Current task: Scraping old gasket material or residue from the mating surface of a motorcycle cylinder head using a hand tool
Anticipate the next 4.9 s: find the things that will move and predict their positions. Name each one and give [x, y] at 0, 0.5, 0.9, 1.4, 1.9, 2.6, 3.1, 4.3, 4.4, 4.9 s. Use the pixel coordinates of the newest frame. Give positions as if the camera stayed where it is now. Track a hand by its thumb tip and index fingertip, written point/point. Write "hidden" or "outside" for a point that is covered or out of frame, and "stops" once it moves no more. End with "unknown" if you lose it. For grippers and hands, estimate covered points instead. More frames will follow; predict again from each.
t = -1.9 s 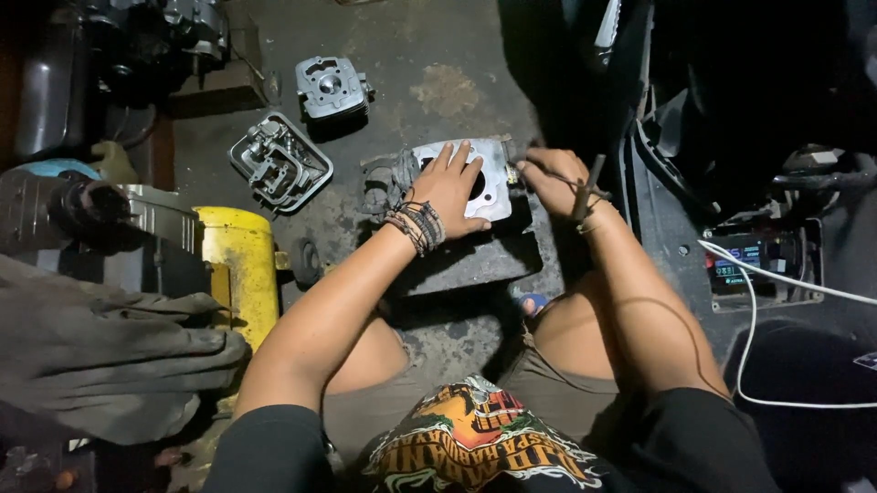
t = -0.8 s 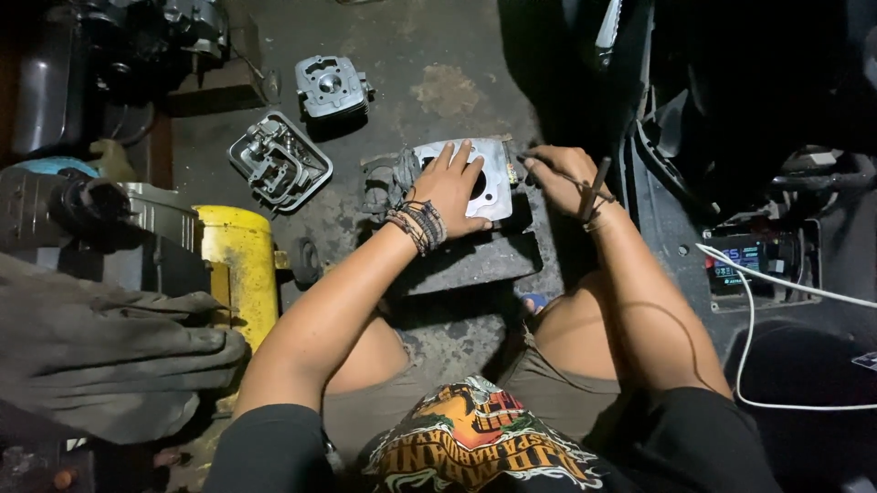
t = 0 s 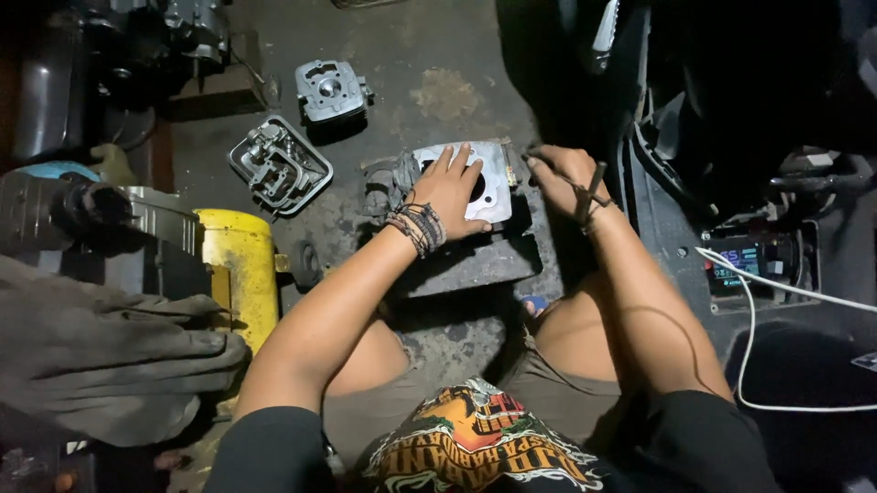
dark metal T-handle tool: [574, 183] [561, 189] [559, 192] [553, 197] [537, 206] stops
right hand: [535, 163]/[531, 167] [517, 173]/[527, 187] [516, 178]/[510, 184] [514, 175]/[506, 175] [502, 180]/[514, 201] [502, 191]/[505, 186] [512, 186]/[513, 183] [510, 182]/[511, 189] [503, 190]/[511, 198] [510, 184]/[510, 188]

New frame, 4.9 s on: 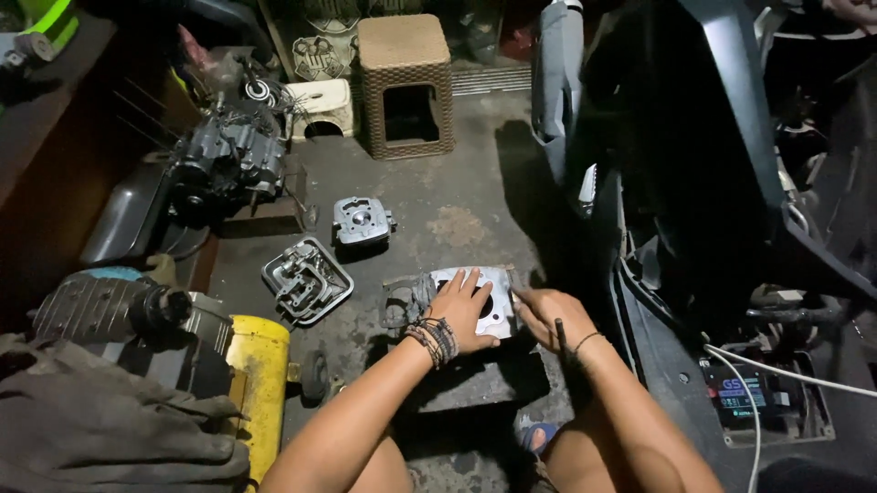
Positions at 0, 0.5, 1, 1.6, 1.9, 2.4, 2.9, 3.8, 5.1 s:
dark metal T-handle tool: [545, 323] [554, 321] [556, 323] [564, 312] [545, 316] [552, 312] [555, 302] stops
right hand: [520, 305]/[520, 307] [521, 298]/[521, 307] [520, 304]/[516, 308] [531, 301]/[528, 304] [517, 302]/[525, 309] [525, 293]/[520, 293] [526, 287]/[526, 280] [521, 287]/[514, 278] [522, 281]/[519, 288]

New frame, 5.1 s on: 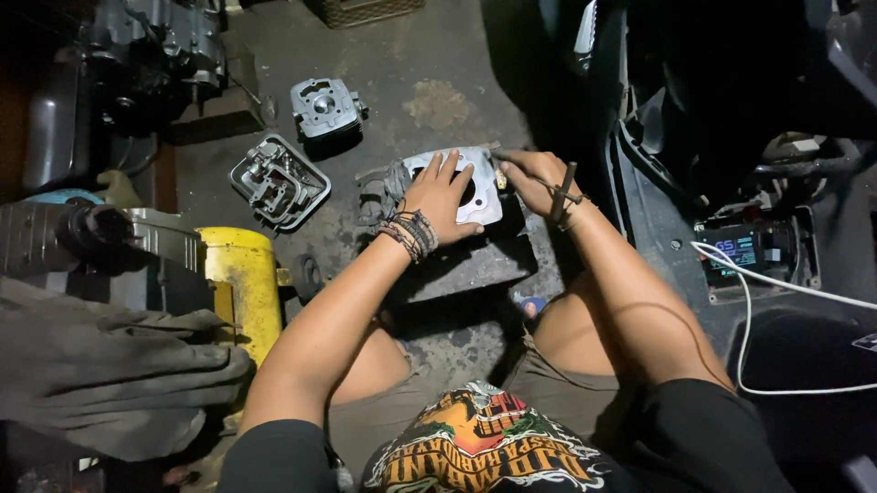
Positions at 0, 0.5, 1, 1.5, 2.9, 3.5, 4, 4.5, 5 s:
dark metal T-handle tool: [543, 183] [555, 171] [560, 170] [564, 164] [571, 169] stops

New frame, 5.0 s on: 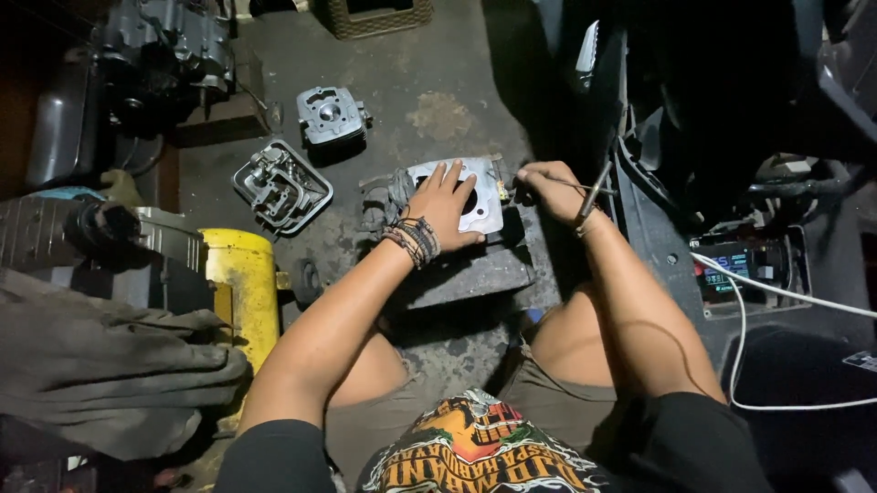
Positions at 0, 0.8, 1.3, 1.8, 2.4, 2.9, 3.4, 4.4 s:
right hand: [522, 175]/[517, 189] [532, 164]/[530, 176] [529, 165]/[524, 166] [522, 175]/[511, 185] [535, 162]/[530, 176] [533, 159]/[530, 155] [539, 161]/[533, 165] [535, 157]/[528, 155]

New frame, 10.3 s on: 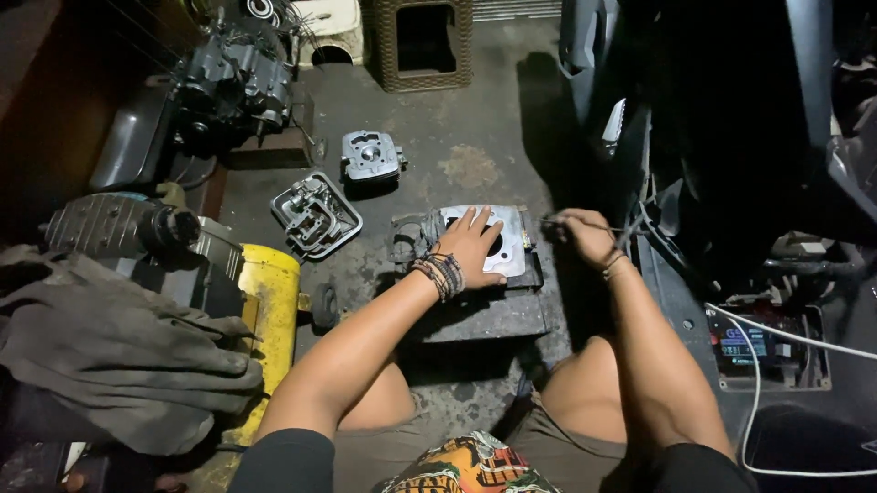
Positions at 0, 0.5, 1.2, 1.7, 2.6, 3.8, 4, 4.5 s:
dark metal T-handle tool: [600, 227] [598, 227] [604, 237] [601, 242] [591, 241] [593, 246] [585, 245] [584, 244]
right hand: [557, 220]/[547, 225] [555, 219]/[548, 221] [562, 225]/[554, 231] [557, 225]/[550, 229] [545, 232]/[540, 244] [542, 240]/[541, 253] [555, 230]/[554, 230] [549, 227]/[550, 232]

